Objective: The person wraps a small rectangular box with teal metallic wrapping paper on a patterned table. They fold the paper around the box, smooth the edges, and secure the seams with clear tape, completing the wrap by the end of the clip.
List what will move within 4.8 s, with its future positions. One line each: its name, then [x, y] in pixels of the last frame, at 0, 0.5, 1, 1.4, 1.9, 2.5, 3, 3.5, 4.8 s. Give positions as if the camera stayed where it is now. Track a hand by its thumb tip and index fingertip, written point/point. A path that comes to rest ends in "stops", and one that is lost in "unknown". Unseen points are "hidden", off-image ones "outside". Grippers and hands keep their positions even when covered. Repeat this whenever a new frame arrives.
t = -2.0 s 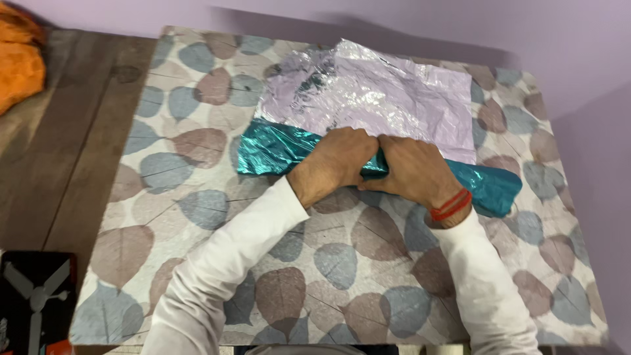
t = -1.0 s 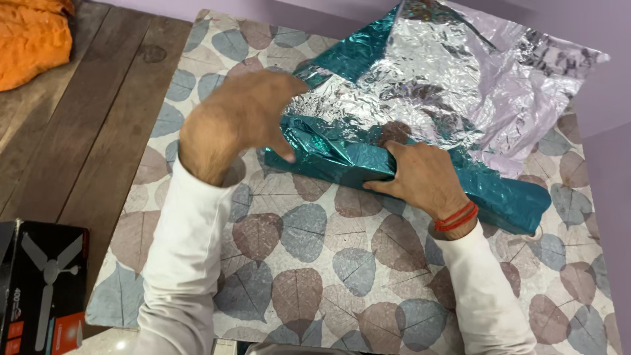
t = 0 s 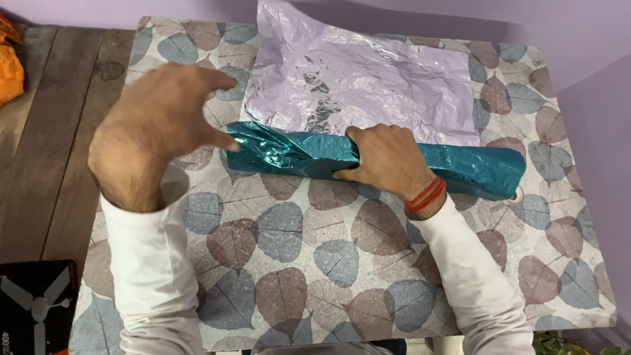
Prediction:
left hand: [237, 147]/[234, 87] [240, 145]/[250, 128] [250, 130]/[242, 118] [234, 118]/[236, 100] [338, 177]/[340, 138] [333, 178]/[331, 146] [333, 176]/[334, 144] [332, 178]/[331, 147] [380, 178]/[389, 137]
right hand: [335, 177]/[360, 149] [334, 180]/[360, 152] [334, 180]/[360, 151] [335, 181]/[360, 151] [341, 178]/[358, 145] [401, 183]/[410, 166] [372, 193]/[376, 138] [411, 185]/[424, 167] [402, 178]/[414, 153]

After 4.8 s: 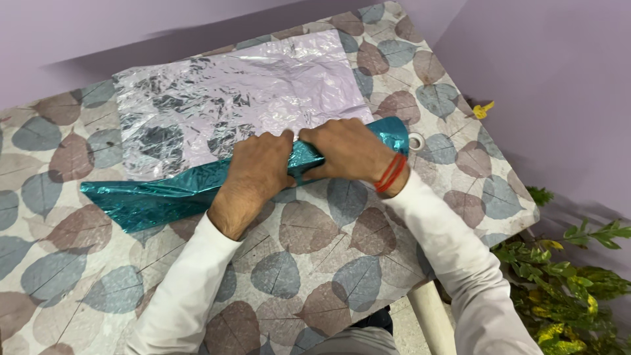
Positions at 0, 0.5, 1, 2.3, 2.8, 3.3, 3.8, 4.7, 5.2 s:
teal metallic wrapping paper with box inside: [258, 153] [258, 154] [255, 155] [267, 158] [264, 152] [263, 145] [266, 156] [273, 166] [269, 162]
left hand: [292, 184]/[285, 143] [291, 184]/[284, 157] [291, 183]/[285, 156] [271, 187]/[268, 166] [262, 186]/[253, 157] [273, 179]/[254, 144] [274, 187]/[265, 160] [283, 194]/[269, 161] [277, 187]/[266, 148]
right hand: [308, 177]/[311, 150] [349, 182]/[337, 105] [395, 136]/[388, 121] [294, 186]/[296, 155] [284, 182]/[299, 150] [284, 173]/[305, 150] [288, 178]/[291, 154] [293, 189]/[296, 145] [290, 198]/[283, 132]

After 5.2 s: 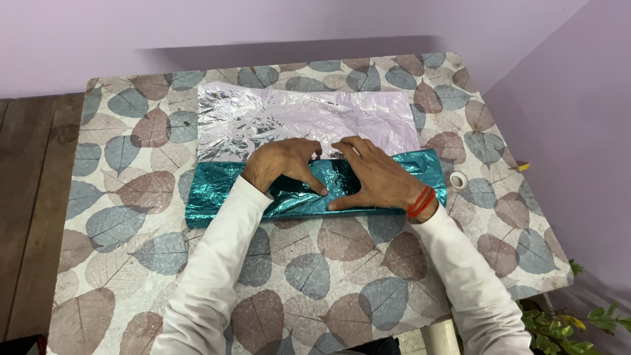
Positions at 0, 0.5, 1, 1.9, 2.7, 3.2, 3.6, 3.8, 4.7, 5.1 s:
left hand: [319, 197]/[314, 157] [316, 224]/[325, 152] [314, 220]/[325, 149] [319, 225]/[328, 156] [325, 222]/[321, 170] [323, 228]/[320, 169] [319, 219]/[321, 156] [313, 214]/[314, 172] [318, 200]/[315, 173] [319, 197]/[316, 174]
right hand: [333, 209]/[338, 146] [336, 224]/[334, 156] [333, 222]/[333, 158] [336, 229]/[337, 159] [334, 221]/[331, 176] [332, 222]/[333, 184] [329, 211]/[335, 178] [334, 204]/[336, 176] [332, 199]/[335, 174] [337, 195]/[338, 171]

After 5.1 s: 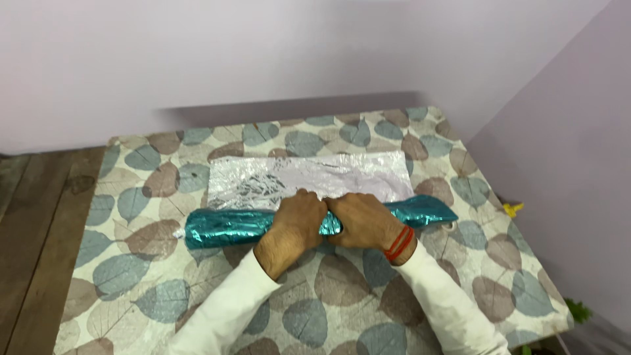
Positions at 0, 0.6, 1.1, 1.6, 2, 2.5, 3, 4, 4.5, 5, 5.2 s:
teal metallic wrapping paper with box inside: [319, 212] [318, 211] [319, 213] [317, 212] [316, 214] [318, 215] [318, 225] stops
left hand: [315, 237]/[312, 216] [311, 232]/[312, 216] [317, 245]/[314, 216] [315, 236]/[312, 213] [320, 243]/[310, 215] [320, 244]/[312, 217] [321, 254]/[313, 229] [318, 263]/[313, 221] [321, 269]/[322, 183] [320, 258]/[317, 218] [320, 255]/[317, 219]
right hand: [332, 236]/[332, 212] [330, 229]/[335, 211] [333, 234]/[338, 212] [352, 234]/[351, 209] [326, 239]/[340, 214] [328, 240]/[337, 215] [328, 251]/[339, 225] [327, 256]/[336, 215] [322, 258]/[334, 177] [328, 257]/[330, 192] [322, 254]/[337, 217]

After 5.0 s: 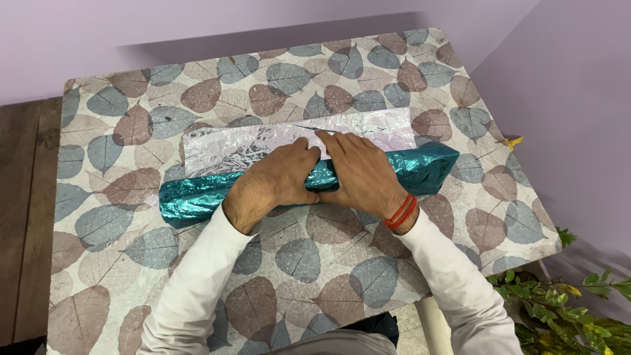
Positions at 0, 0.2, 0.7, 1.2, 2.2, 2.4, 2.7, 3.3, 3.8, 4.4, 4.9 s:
teal metallic wrapping paper with box inside: [310, 172] [310, 172] [311, 172] [312, 171] [312, 162] [312, 162] [312, 162] [315, 158] [314, 179] [315, 199] [319, 202]
left hand: [314, 203]/[310, 161] [313, 200]/[309, 162] [307, 200]/[305, 170] [311, 195]/[312, 161] [312, 174]/[302, 138] [312, 171]/[302, 137] [312, 172]/[302, 137] [307, 184]/[301, 143] [306, 210]/[308, 181] [323, 254]/[323, 190] [318, 258]/[324, 175]
right hand: [321, 201]/[322, 132] [315, 198]/[331, 159] [328, 203]/[333, 163] [321, 198]/[336, 162] [318, 182]/[340, 150] [318, 182]/[339, 149] [317, 182]/[339, 149] [314, 181]/[333, 144] [329, 202]/[335, 180] [339, 232]/[338, 207] [347, 253]/[340, 180]

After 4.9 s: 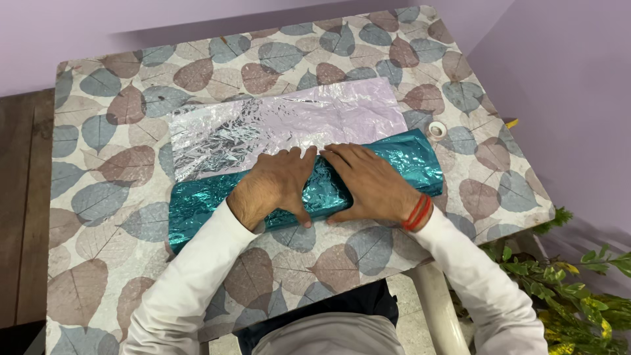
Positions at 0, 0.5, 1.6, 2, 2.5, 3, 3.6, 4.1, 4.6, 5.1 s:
teal metallic wrapping paper with box inside: [304, 175] [303, 176] [297, 169] [302, 167] [297, 169] [302, 163] [293, 154] [295, 154] [297, 151] [298, 147]
left hand: [303, 230]/[309, 150] [303, 230]/[297, 173] [314, 217]/[304, 164] [313, 210]/[304, 158] [312, 202]/[298, 162] [309, 201]/[311, 151] [302, 206]/[307, 152] [301, 212]/[294, 164] [302, 211]/[302, 162] [305, 188]/[301, 155]
right hand: [331, 223]/[323, 151] [340, 222]/[326, 153] [326, 217]/[322, 155] [330, 215]/[318, 148] [314, 223]/[312, 145] [319, 184]/[323, 151] [328, 191]/[320, 158] [326, 199]/[323, 158] [324, 197]/[327, 163] [314, 182]/[320, 153]

